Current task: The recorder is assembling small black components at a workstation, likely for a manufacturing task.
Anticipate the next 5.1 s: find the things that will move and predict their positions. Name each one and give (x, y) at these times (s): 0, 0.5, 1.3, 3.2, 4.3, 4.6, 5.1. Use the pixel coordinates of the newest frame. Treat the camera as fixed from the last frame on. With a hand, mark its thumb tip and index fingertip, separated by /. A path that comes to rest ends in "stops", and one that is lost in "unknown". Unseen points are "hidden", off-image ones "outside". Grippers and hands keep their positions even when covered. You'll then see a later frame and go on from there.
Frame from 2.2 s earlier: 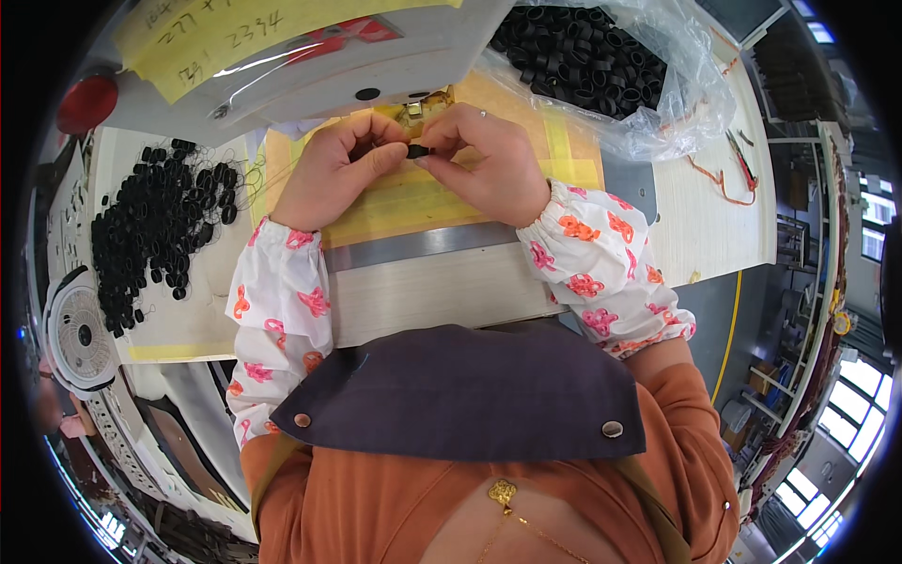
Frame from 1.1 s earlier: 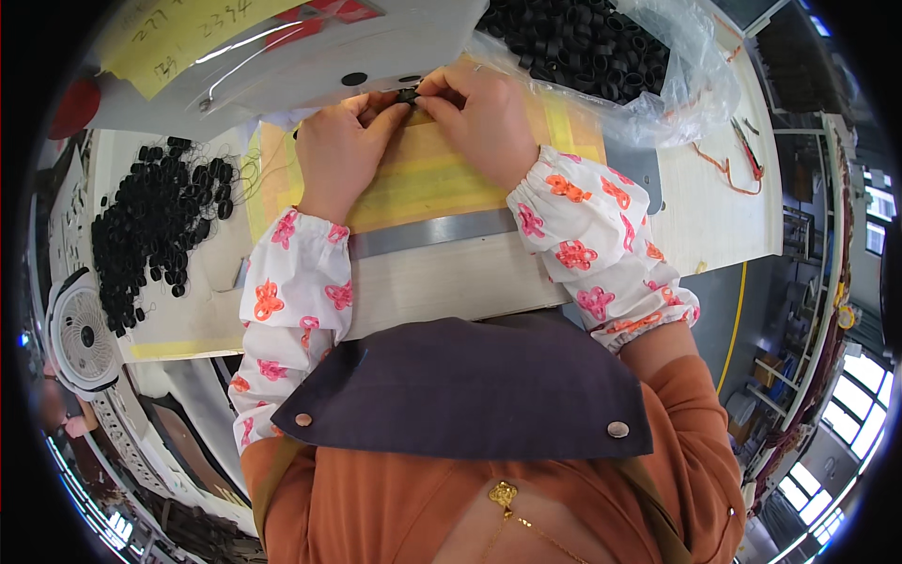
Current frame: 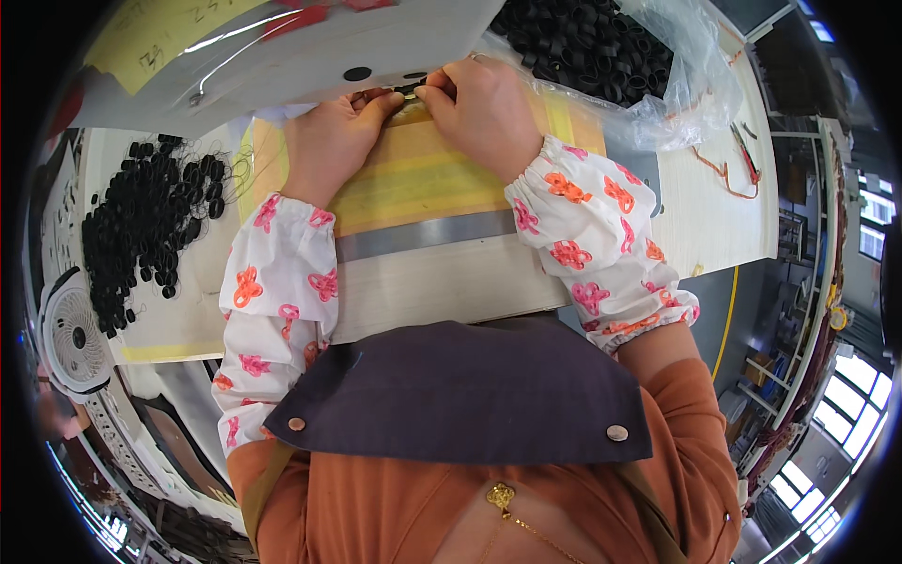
left hand: (393, 95)/(382, 97) (386, 99)/(375, 101) (403, 172)/(414, 154) (401, 103)/(384, 122) (396, 96)/(383, 102) (393, 98)/(381, 101) (394, 96)/(371, 115)
right hand: (427, 87)/(438, 84) (420, 91)/(437, 87) (400, 126)/(412, 122) (427, 94)/(435, 91) stops

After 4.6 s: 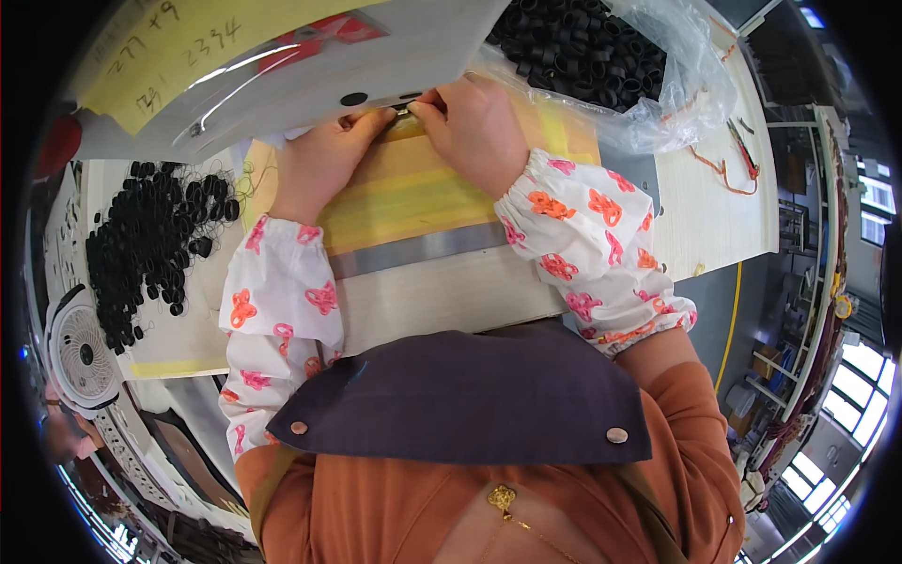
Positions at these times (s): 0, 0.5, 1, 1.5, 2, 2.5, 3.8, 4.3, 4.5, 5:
small black elastic loop: (400, 107) (409, 102) (400, 128) (330, 140) (278, 153) (248, 157) stops
small black elastic loop: hidden hidden hidden hidden hidden (430, 115) (401, 149) (406, 134) (407, 124) (406, 108)
left hand: (391, 111)/(379, 114) (392, 109)/(370, 129) (394, 157)/(371, 168) (305, 151)/(300, 137) (239, 166)/(231, 145) (311, 134)/(305, 125) (407, 161)/(397, 145) (396, 149)/(396, 139) (390, 140)/(387, 129) (400, 113)/(384, 117)
right hand: (420, 106)/(432, 99) (423, 101)/(432, 96) (424, 109)/(436, 101) (508, 59)/(520, 51) (538, 68)/(531, 54) (440, 116)/(425, 103) (425, 148)/(422, 138) (417, 143)/(415, 128) (417, 138)/(419, 119) (422, 108)/(430, 103)

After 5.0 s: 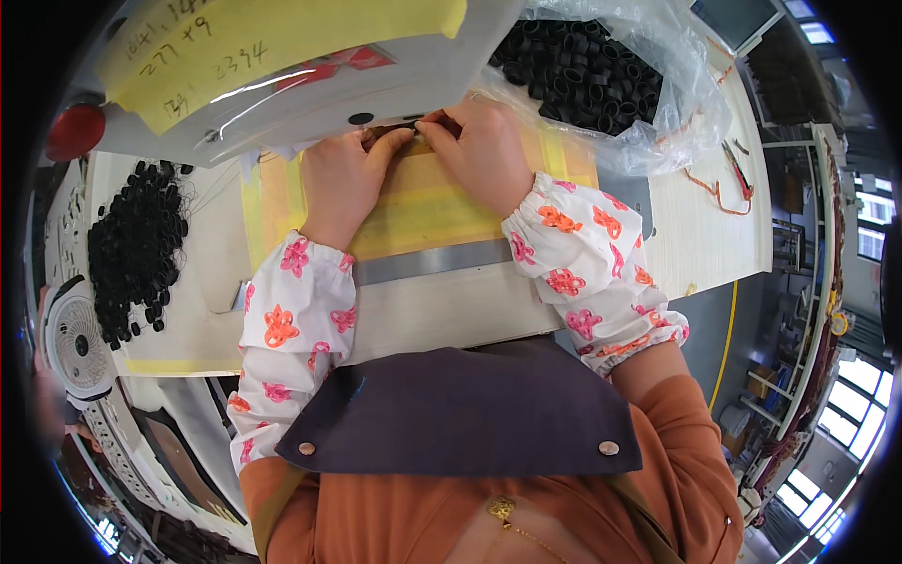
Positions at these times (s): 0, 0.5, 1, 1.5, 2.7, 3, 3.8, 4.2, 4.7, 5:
small black elastic loop: (410, 127) (410, 126) (414, 126) (411, 129) (256, 197) (224, 216) stops
small black elastic loop: hidden hidden hidden hidden (413, 241) (421, 152) (407, 129) stops
left hand: (404, 132)/(388, 134) (398, 126)/(389, 125) (397, 129)/(387, 123) (392, 133)/(385, 128) (406, 160)/(411, 152) (402, 161)/(405, 144) (401, 136)/(383, 148) (395, 131)/(385, 134) stops
right hand: (426, 128)/(433, 123) (427, 123)/(435, 124) (427, 126)/(438, 123) (425, 126)/(439, 122) (414, 241)/(414, 226) (426, 159)/(437, 151) (424, 128)/(433, 124) (427, 125)/(434, 122) stops

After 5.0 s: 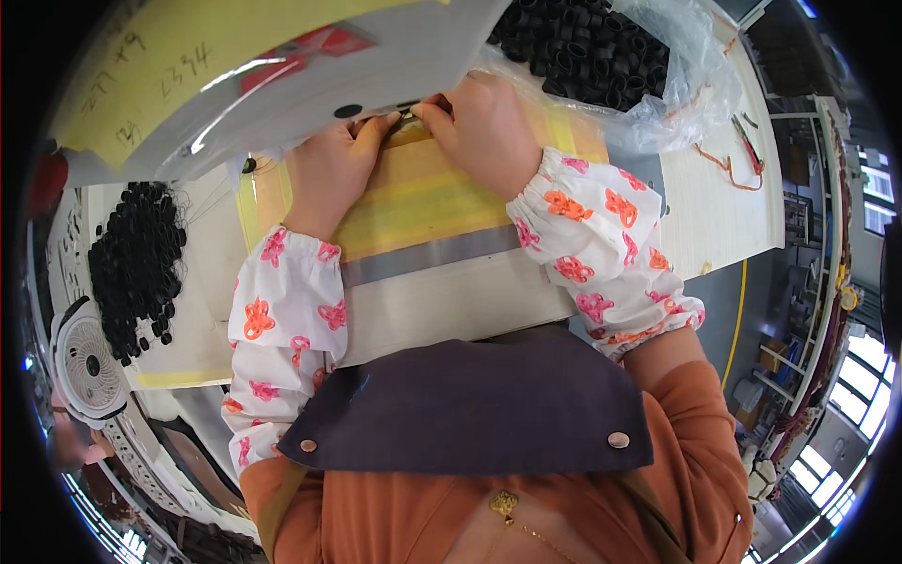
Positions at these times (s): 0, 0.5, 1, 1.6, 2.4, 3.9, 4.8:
small black elastic loop: (406, 111) (398, 110) (406, 108) (285, 181) stops
left hand: (388, 115)/(379, 112) (388, 110)/(373, 117) (385, 110)/(372, 116) (264, 163)/(259, 163) (381, 124)/(376, 127) (396, 130)/(387, 121) (390, 112)/(377, 112)
right hand: (422, 106)/(434, 99) (417, 102)/(426, 96) (412, 104)/(427, 98) (562, 38)/(555, 21) (437, 120)/(429, 108) (415, 125)/(419, 107) (422, 105)/(430, 99)

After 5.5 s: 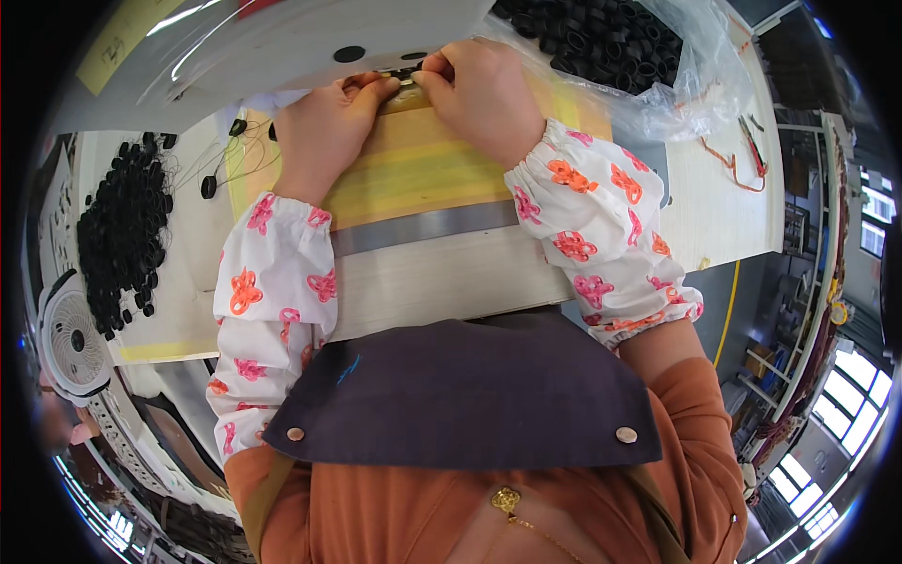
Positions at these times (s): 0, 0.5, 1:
left hand: (389, 80)/(370, 89) (376, 80)/(363, 77) (390, 129)/(393, 111)
right hand: (422, 72)/(434, 68) (421, 72)/(441, 66) (418, 129)/(422, 116)

